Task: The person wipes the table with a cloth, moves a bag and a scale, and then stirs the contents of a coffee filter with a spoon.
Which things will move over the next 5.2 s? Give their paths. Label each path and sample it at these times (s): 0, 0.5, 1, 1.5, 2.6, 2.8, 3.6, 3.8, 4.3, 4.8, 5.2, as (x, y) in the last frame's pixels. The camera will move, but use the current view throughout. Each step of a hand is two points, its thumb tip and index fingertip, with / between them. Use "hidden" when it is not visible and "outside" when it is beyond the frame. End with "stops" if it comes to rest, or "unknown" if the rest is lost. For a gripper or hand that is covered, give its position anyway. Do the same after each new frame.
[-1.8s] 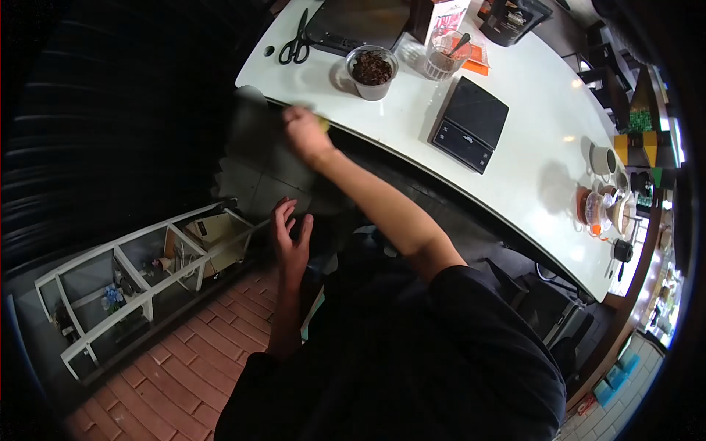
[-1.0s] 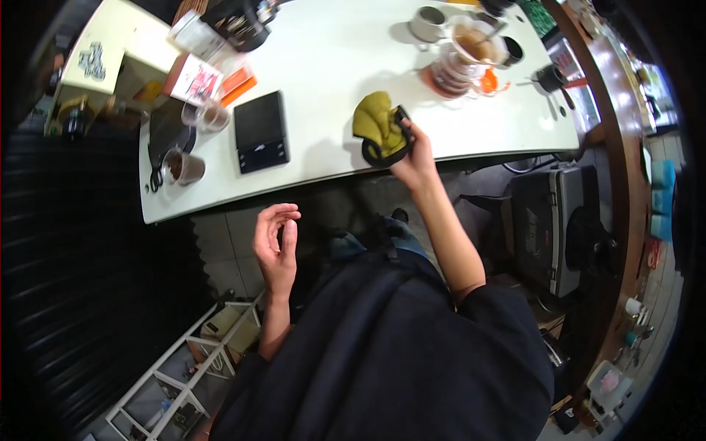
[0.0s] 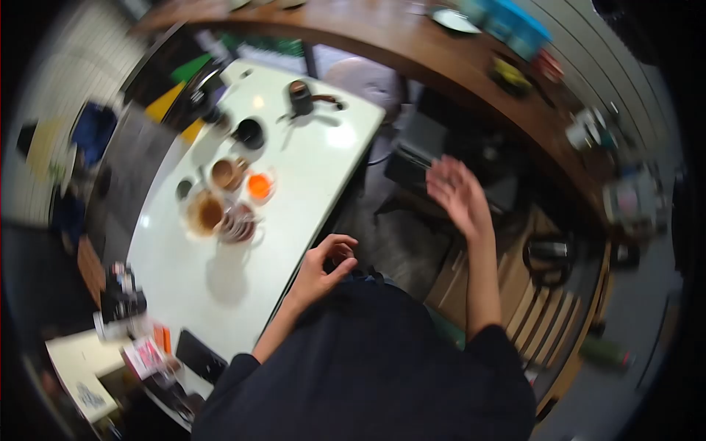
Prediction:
glass carafe with dripper and paper coffee filter: (221, 218) (221, 218) (221, 218) (219, 220) (236, 225) (233, 222) (237, 224) (243, 226) (253, 226) (249, 225) (245, 224)
metal spoon: (203, 181) (203, 181) (203, 181) (203, 181) (203, 181) (203, 181) (203, 181) (203, 181) (203, 181) (258, 200) (250, 223)
left hand: (354, 261)/(353, 244) (233, 252)/(197, 262) (231, 247)/(191, 258) (252, 232)/(216, 233) (266, 236)/(243, 231) (257, 239)/(227, 234) (258, 251)/(225, 237) (265, 258)/(241, 235) (271, 259)/(251, 230) (272, 250)/(256, 227) (271, 247)/(260, 229)
right hand: (463, 167)/(442, 159) (290, 201)/(285, 201) (266, 199)/(262, 201) (252, 216)/(249, 213) (267, 224)/(265, 222) (272, 223)/(266, 220) (268, 235)/(271, 237) (272, 243)/(275, 245) (288, 238)/(290, 230) (256, 206)/(255, 191) (242, 236)/(246, 228)

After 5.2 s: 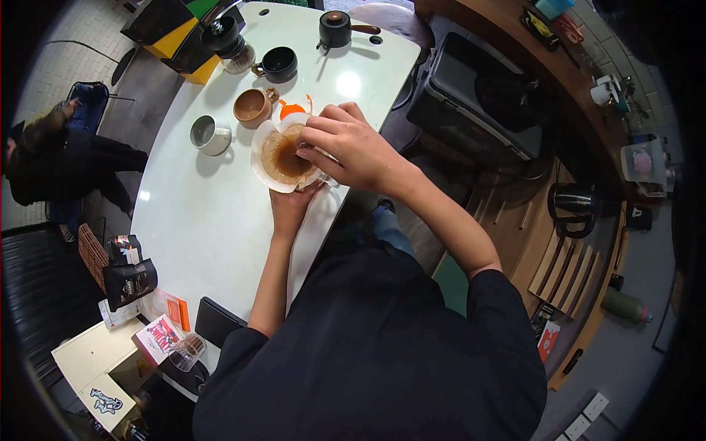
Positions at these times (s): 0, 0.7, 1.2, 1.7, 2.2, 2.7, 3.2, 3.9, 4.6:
glass carafe with dripper and paper coffee filter: (286, 155) (289, 157) (297, 155) (301, 155) (302, 155) (303, 155) (301, 156) (295, 156) (294, 155)
metal spoon: (299, 149) (295, 148) (300, 156) (308, 146) (305, 161) (305, 163) (306, 154) (318, 154) (312, 156)
left hand: (319, 180)/(302, 161) (321, 182)/(303, 157) (324, 184)/(302, 158) (325, 184)/(293, 155) (325, 185)/(293, 154) (324, 186)/(295, 156) (323, 186)/(294, 157) (323, 183)/(304, 156) (320, 184)/(284, 157)
right hand: (302, 156)/(305, 146) (297, 165)/(297, 156) (303, 157)/(296, 150) (305, 151)/(296, 140) (304, 168)/(299, 160) (306, 169)/(298, 159) (306, 161)/(300, 152) (323, 159)/(322, 147) (325, 168)/(322, 153)

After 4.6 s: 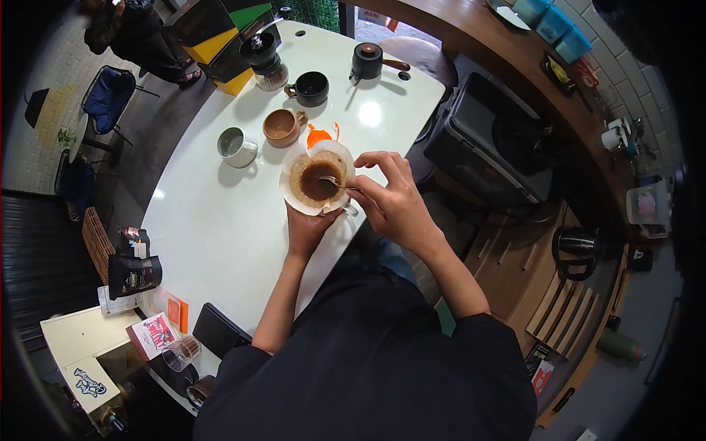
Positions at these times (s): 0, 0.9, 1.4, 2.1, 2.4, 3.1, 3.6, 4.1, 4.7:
left hand: (340, 211)/(308, 180) (345, 211)/(318, 174) (342, 207)/(324, 178) stops

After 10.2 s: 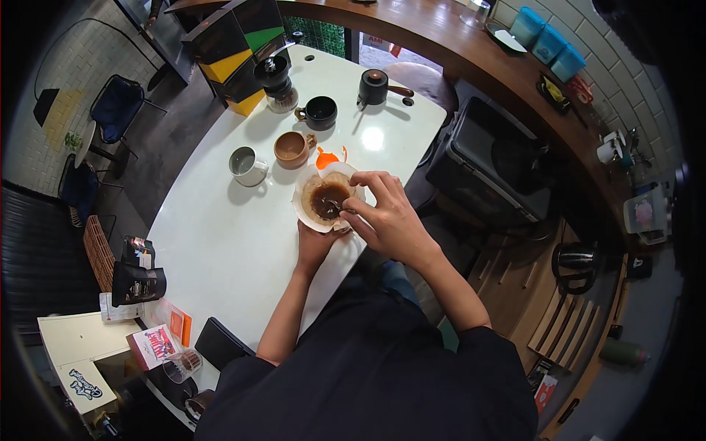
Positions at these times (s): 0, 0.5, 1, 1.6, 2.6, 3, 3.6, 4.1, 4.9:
metal spoon: (336, 205) (340, 198) (341, 195) (337, 207) (348, 202) (355, 198) (355, 202) (345, 199) (335, 193)
right hand: (346, 218)/(349, 206) (351, 212)/(353, 200) (352, 213)/(352, 200) (344, 226)/(347, 213) (359, 216)/(362, 203) (367, 214)/(367, 201) (363, 218)/(367, 205) (353, 215)/(356, 202) (346, 211)/(344, 198)

